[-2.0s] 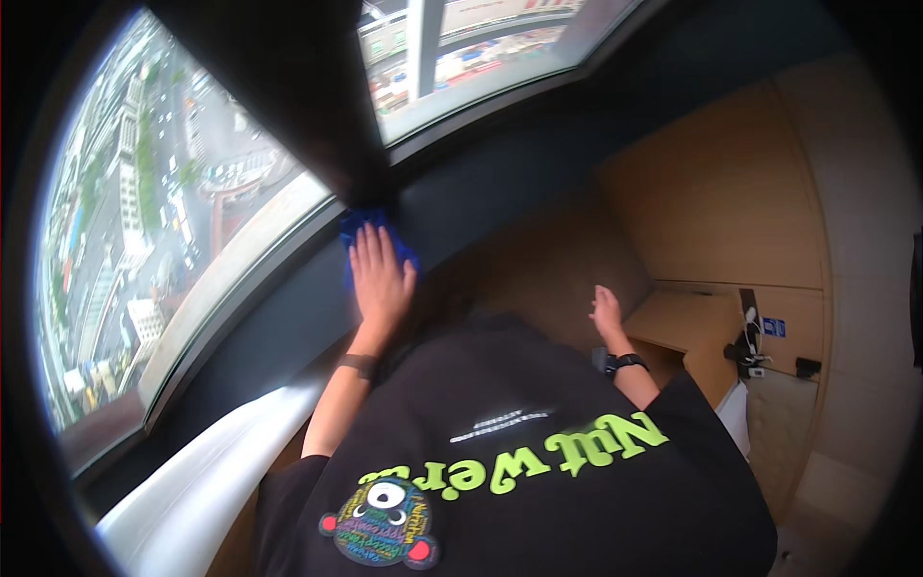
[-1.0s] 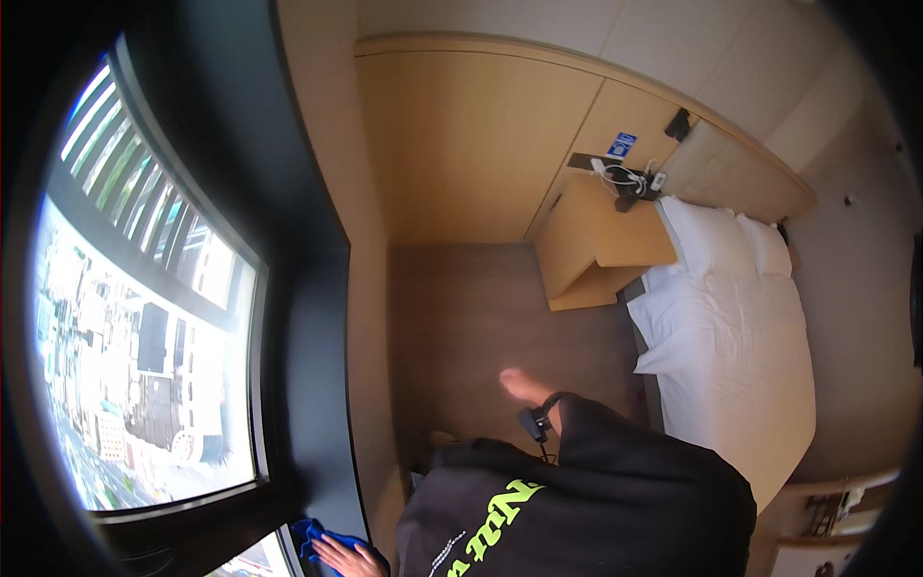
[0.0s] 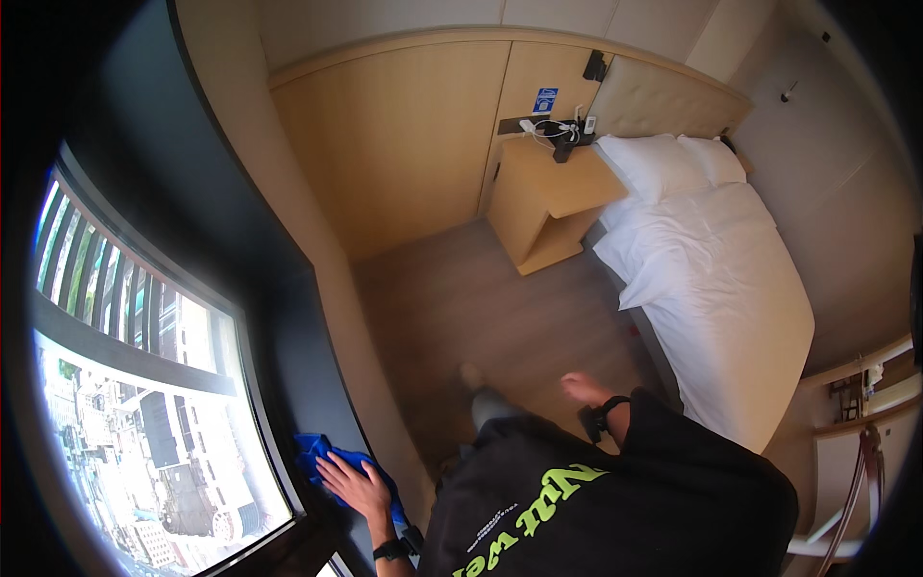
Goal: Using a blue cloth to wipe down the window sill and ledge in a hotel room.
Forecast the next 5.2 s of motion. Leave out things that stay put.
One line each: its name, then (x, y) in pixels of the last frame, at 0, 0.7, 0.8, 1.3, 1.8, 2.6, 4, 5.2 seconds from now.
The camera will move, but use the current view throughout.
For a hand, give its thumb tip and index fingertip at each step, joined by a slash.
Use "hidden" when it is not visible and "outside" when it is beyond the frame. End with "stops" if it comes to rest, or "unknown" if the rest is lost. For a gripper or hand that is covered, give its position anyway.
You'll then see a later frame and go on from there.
blue cloth: (323, 457) (344, 517) (323, 504) (299, 516) (311, 559) (336, 565) (245, 566) (245, 566)
black adjustable reading lamp: (597, 68) (597, 68) (597, 68) (597, 68) (597, 68) (597, 68) (615, 128) (573, 101)
left hand: (361, 465)/(327, 454) (341, 501)/(321, 516) (323, 487)/(305, 502) (301, 501)/(280, 509) (310, 532)/(288, 541) (322, 565)/(312, 568) (321, 564)/(306, 564) (320, 559)/(303, 556)
right hand: (561, 382)/(559, 384) (565, 363)/(564, 362) (590, 363)/(588, 363) (607, 421)/(605, 422) (517, 350)/(516, 354) (523, 317)/(523, 319) (605, 121)/(619, 127) (612, 117)/(585, 123)

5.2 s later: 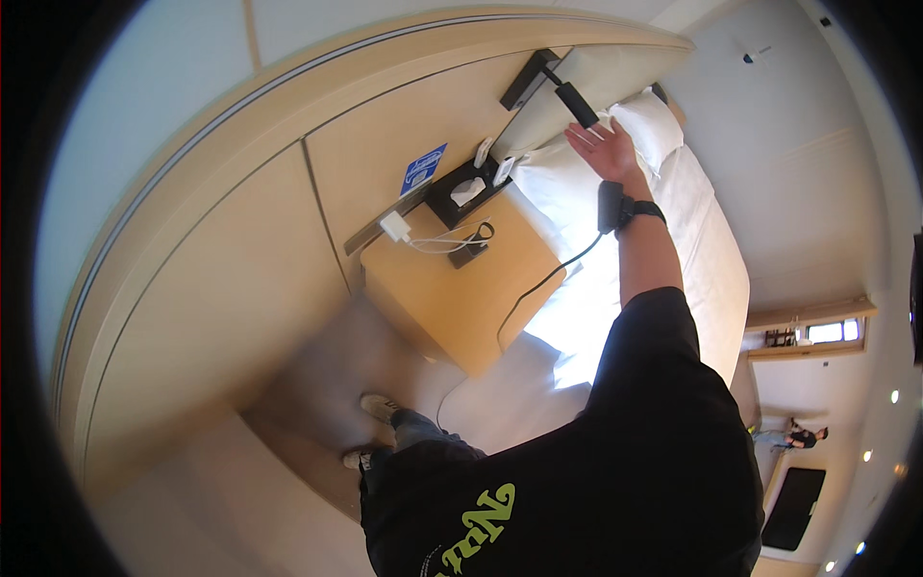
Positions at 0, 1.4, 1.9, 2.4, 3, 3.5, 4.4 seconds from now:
blue cloth: (245, 567) (245, 567) (245, 567) (245, 567) outside outside outside
black adjustable reading lamp: (571, 100) (568, 134) (564, 127) (555, 102) stops
left hand: (321, 559)/(303, 557) (332, 558)/(313, 555) (353, 554)/(334, 552) outside outside outside outside
right hand: (611, 116)/(583, 122) (567, 151)/(574, 156) (554, 143)/(558, 148) (555, 284)/(551, 265) (397, 529)/(387, 527) (359, 567)/(351, 568) outside

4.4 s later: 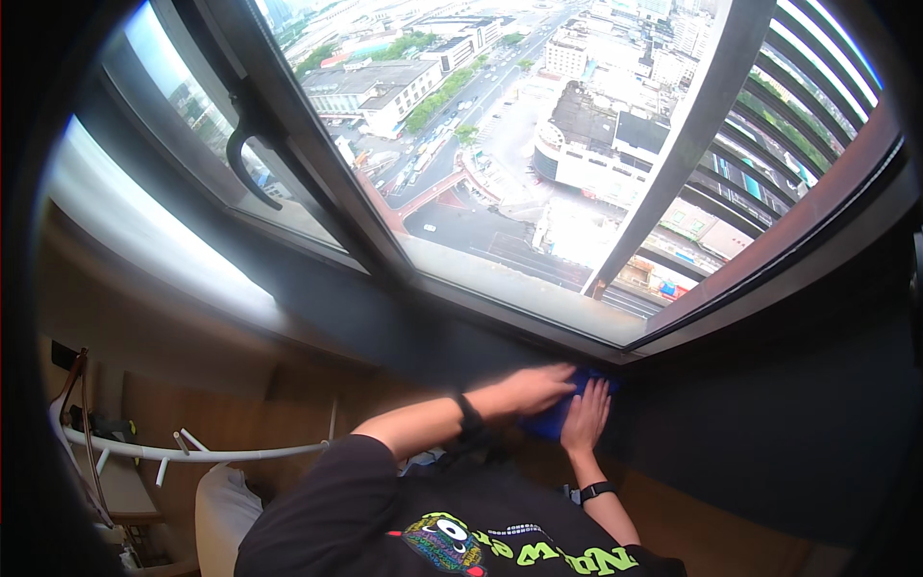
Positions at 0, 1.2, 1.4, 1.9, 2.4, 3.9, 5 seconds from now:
blue cloth: (568, 401) (379, 305) (354, 288) (343, 291) (402, 315) (411, 325) (398, 332)
left hand: (554, 396)/(574, 383) (318, 485)/(328, 488) (336, 496)/(341, 499) (337, 514)/(346, 515) (294, 423)/(301, 426) (274, 243)/(270, 238) (146, 197)/(122, 192)
right hand: (573, 398)/(594, 378) (385, 298)/(390, 268) (357, 283)/(364, 252) (340, 277)/(341, 251) (409, 312)/(404, 280) (418, 322)/(439, 307) (409, 321)/(432, 311)

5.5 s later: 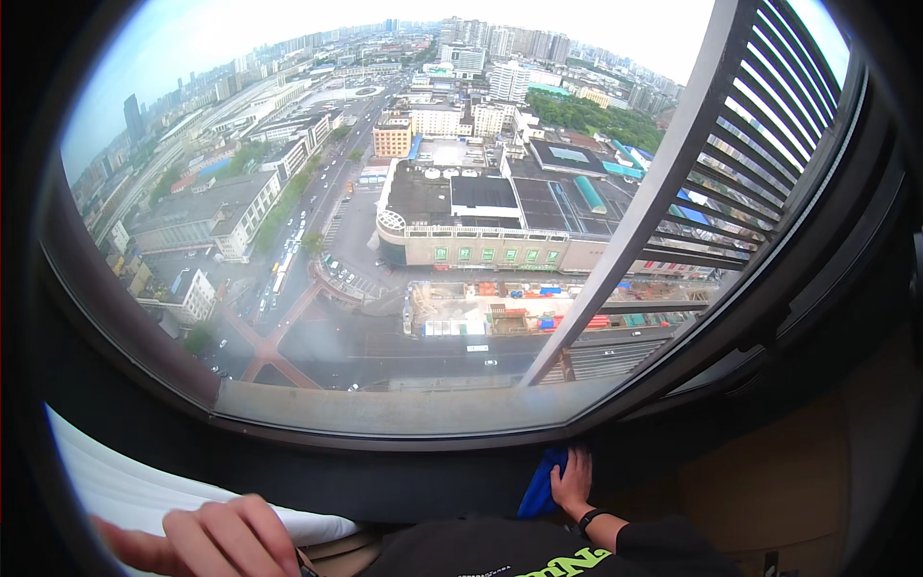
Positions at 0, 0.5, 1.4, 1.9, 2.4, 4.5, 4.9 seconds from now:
blue cloth: (545, 483) (550, 488) (460, 489) (518, 482) (508, 480) (644, 469) (634, 465)
white sheer curtain: (137, 490) (137, 490) (95, 453) hidden hidden outside outside
right hand: (556, 466)/(573, 444) (563, 473)/(580, 451) (460, 497)/(451, 470) (526, 487)/(521, 461) (518, 476)/(540, 454) (649, 463)/(646, 444) (638, 461)/(646, 441)

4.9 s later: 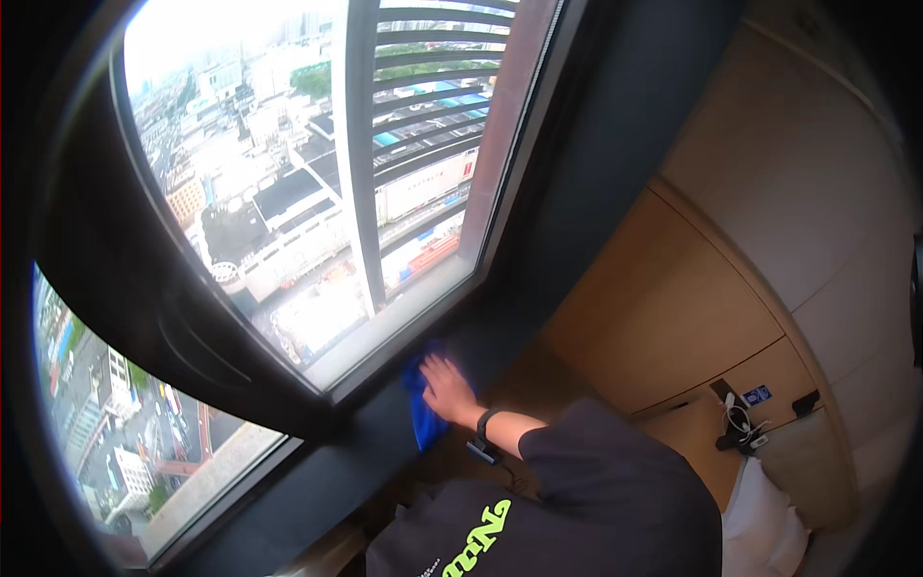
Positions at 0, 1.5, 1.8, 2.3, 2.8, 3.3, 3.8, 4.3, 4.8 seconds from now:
blue cloth: (427, 395) (342, 499) (400, 422) (412, 414) (356, 476) (459, 388) (415, 414) (450, 370) (320, 481)
left hand: outside outside (286, 560)/(283, 551) outside outside outside outside outside outside
right hand: (428, 390)/(424, 367) (352, 503)/(322, 485) (409, 417)/(385, 401) (411, 393)/(417, 364) (372, 477)/(345, 462) (456, 363)/(474, 339) (426, 419)/(405, 394) (445, 343)/(457, 318) (339, 492)/(307, 470)

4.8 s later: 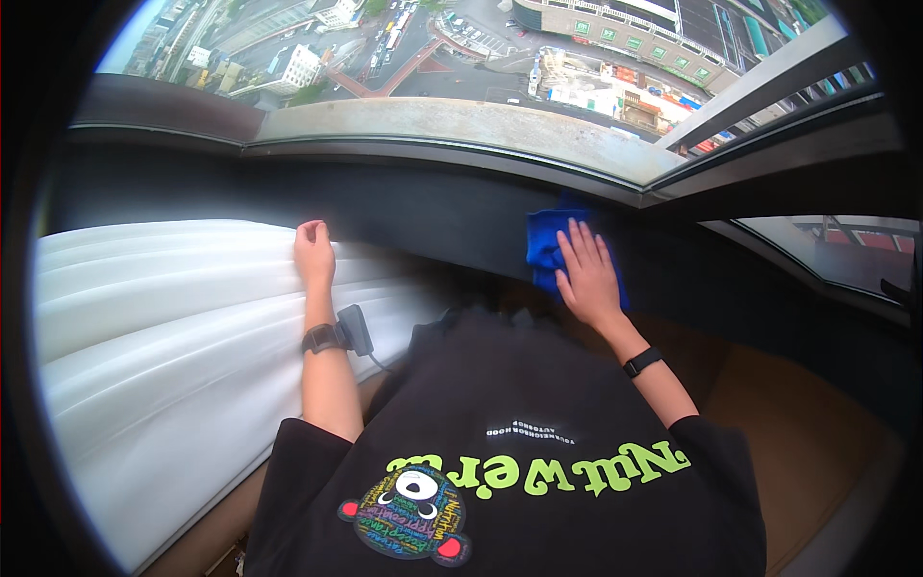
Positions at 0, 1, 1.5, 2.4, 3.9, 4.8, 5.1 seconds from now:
blue cloth: (561, 250) (397, 215) (626, 272) (686, 281) (471, 204) (569, 224) (516, 206)
white sheer curtain: (173, 361) (182, 315) (198, 310) (180, 274) (214, 266) (179, 254) (165, 248)
left hand: (321, 225)/(319, 223) (280, 266)/(280, 270) (326, 259)/(330, 261) (316, 212)/(319, 230) (338, 249)/(336, 254) (346, 249)/(360, 256) (354, 220)/(368, 227)
right hand: (561, 272)/(564, 232) (399, 230)/(393, 200) (633, 272)/(653, 247) (707, 277)/(700, 269) (484, 236)/(459, 204) (556, 224)/(558, 201) (505, 222)/(496, 197)

